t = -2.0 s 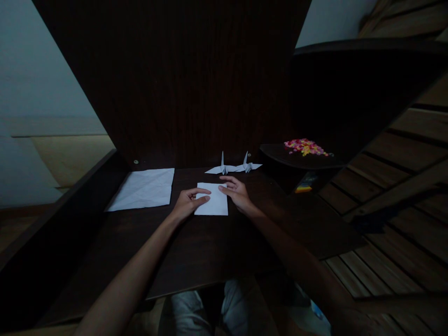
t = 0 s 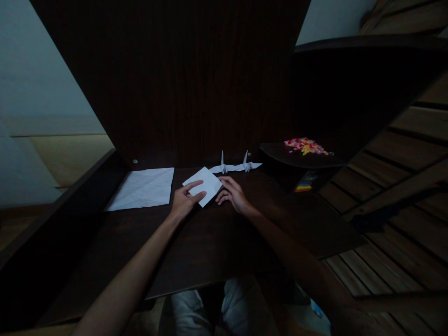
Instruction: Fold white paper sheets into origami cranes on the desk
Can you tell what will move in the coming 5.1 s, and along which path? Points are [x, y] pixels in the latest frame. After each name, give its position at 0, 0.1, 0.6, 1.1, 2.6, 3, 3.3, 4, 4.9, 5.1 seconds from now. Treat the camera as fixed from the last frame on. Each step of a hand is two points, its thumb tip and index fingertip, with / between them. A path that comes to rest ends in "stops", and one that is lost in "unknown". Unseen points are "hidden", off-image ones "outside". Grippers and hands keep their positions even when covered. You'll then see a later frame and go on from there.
partly folded white origami paper: [203, 187] [203, 187] [209, 191] [210, 194] [204, 189] [209, 181] [202, 184] [203, 186] [205, 191] [205, 190]
left hand: [207, 193]/[202, 183] [207, 193]/[202, 183] [210, 196]/[208, 187] [213, 201]/[211, 191] [200, 188]/[187, 173] [205, 188]/[202, 183] [212, 194]/[211, 191] [207, 190]/[204, 186] [211, 195]/[210, 196] [210, 190]/[212, 197]
right hand: [222, 181]/[218, 180] [220, 182]/[218, 180] [213, 193]/[216, 178] [213, 191]/[214, 187] [214, 191]/[217, 192] [221, 186]/[218, 186] [214, 198]/[208, 196] [227, 183]/[221, 174] [217, 192]/[218, 190] [216, 191]/[219, 187]

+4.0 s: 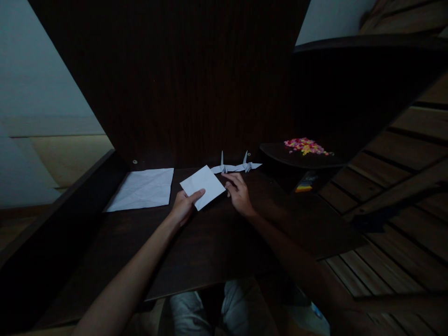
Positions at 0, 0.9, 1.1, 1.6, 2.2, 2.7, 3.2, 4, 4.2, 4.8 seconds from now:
partly folded white origami paper: [203, 187] [205, 191] [205, 190] [208, 190] [212, 194] [213, 192] [215, 191] [215, 191] [217, 194] [218, 194]
left hand: [207, 191]/[204, 186] [210, 195]/[210, 196] [209, 190]/[211, 197] [216, 201]/[214, 206] [214, 199]/[211, 215] [203, 188]/[216, 197] [204, 188]/[216, 196] [204, 187]/[216, 199] [209, 190]/[217, 201] [217, 199]/[215, 207]
right hand: [227, 183]/[221, 174] [216, 192]/[218, 191] [216, 192]/[219, 188] [217, 189]/[222, 178] [214, 192]/[216, 192] [217, 190]/[219, 190] [218, 189]/[220, 189] [217, 189]/[219, 189] [217, 190]/[219, 190] [214, 192]/[216, 193]

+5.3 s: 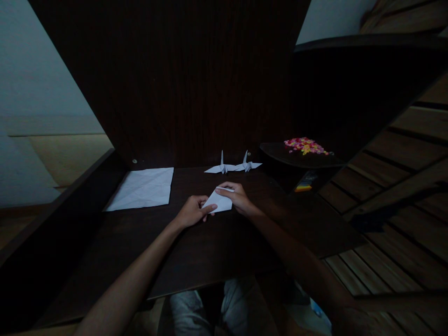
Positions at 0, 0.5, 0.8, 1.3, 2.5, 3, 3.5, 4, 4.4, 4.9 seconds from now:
partly folded white origami paper: [218, 200] [212, 190] [208, 189] [209, 196] [210, 202] [212, 202] [213, 203] [214, 207] [211, 201] [211, 200]
left hand: [219, 206]/[214, 212] [214, 197]/[211, 200] [208, 191]/[209, 197] [207, 191]/[207, 197] [205, 194]/[207, 191] [212, 199]/[208, 186] [210, 194]/[210, 196] [210, 197]/[211, 198] [207, 192]/[206, 192] [208, 194]/[206, 188]

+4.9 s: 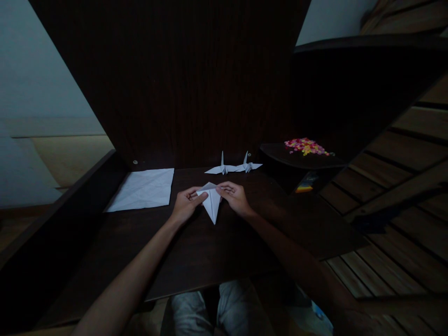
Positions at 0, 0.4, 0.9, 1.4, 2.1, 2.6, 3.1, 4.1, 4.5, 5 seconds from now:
partly folded white origami paper: [211, 201] [212, 199] [211, 194] [210, 188] [210, 193] [209, 192] [209, 191] [211, 194] [211, 198] [211, 199]
left hand: [209, 195]/[207, 189] [208, 193]/[203, 188] [208, 193]/[206, 181] [205, 195]/[209, 190] [203, 202]/[214, 196] [202, 200]/[211, 196] [196, 196]/[206, 191] [207, 192]/[204, 188] [207, 192]/[201, 186] [203, 194]/[200, 190]
right hand: [216, 189]/[217, 188] [218, 188]/[222, 185] [215, 193]/[214, 182] [216, 191]/[213, 189] [215, 198]/[208, 198] [215, 196]/[210, 195] [219, 193]/[213, 196] [217, 190]/[216, 183] [214, 191]/[218, 178] [215, 190]/[213, 188]

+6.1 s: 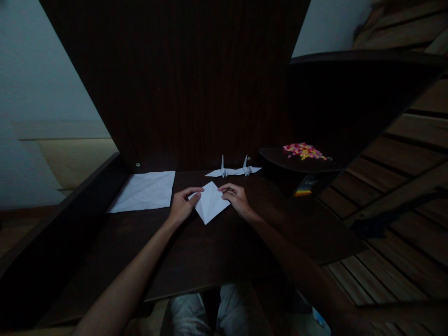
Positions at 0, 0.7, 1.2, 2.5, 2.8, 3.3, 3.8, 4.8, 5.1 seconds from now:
left hand: [202, 193]/[203, 191] [201, 210]/[206, 204] [202, 219]/[202, 204] [197, 207]/[203, 191] [199, 203]/[204, 192] [200, 198]/[200, 187] [198, 196]/[195, 189] [200, 193]/[199, 195] [198, 197]/[202, 197]
right hand: [223, 195]/[219, 191] [218, 201]/[212, 202] [217, 218]/[211, 203] [219, 205]/[209, 196] [218, 202]/[209, 196] [218, 195]/[213, 189] [219, 195]/[216, 187] [210, 201]/[208, 195] [209, 201]/[208, 196]

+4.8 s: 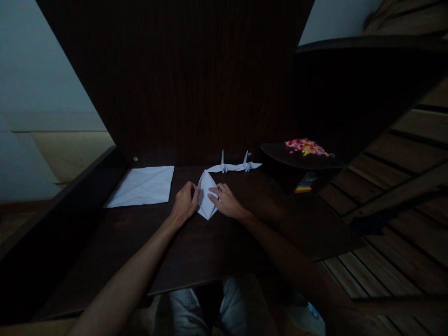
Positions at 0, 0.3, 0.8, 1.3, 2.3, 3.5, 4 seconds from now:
left hand: [198, 188]/[198, 191] [197, 193]/[201, 193] [203, 198]/[205, 193] [208, 206]/[207, 192] [214, 214]/[206, 190] [205, 201]/[201, 188] [206, 201]/[200, 188]
right hand: [209, 196]/[207, 190] [208, 197]/[207, 191] [209, 196]/[208, 185] [211, 194]/[208, 184] [212, 199]/[206, 194] [223, 202]/[214, 202] [226, 202]/[222, 201]

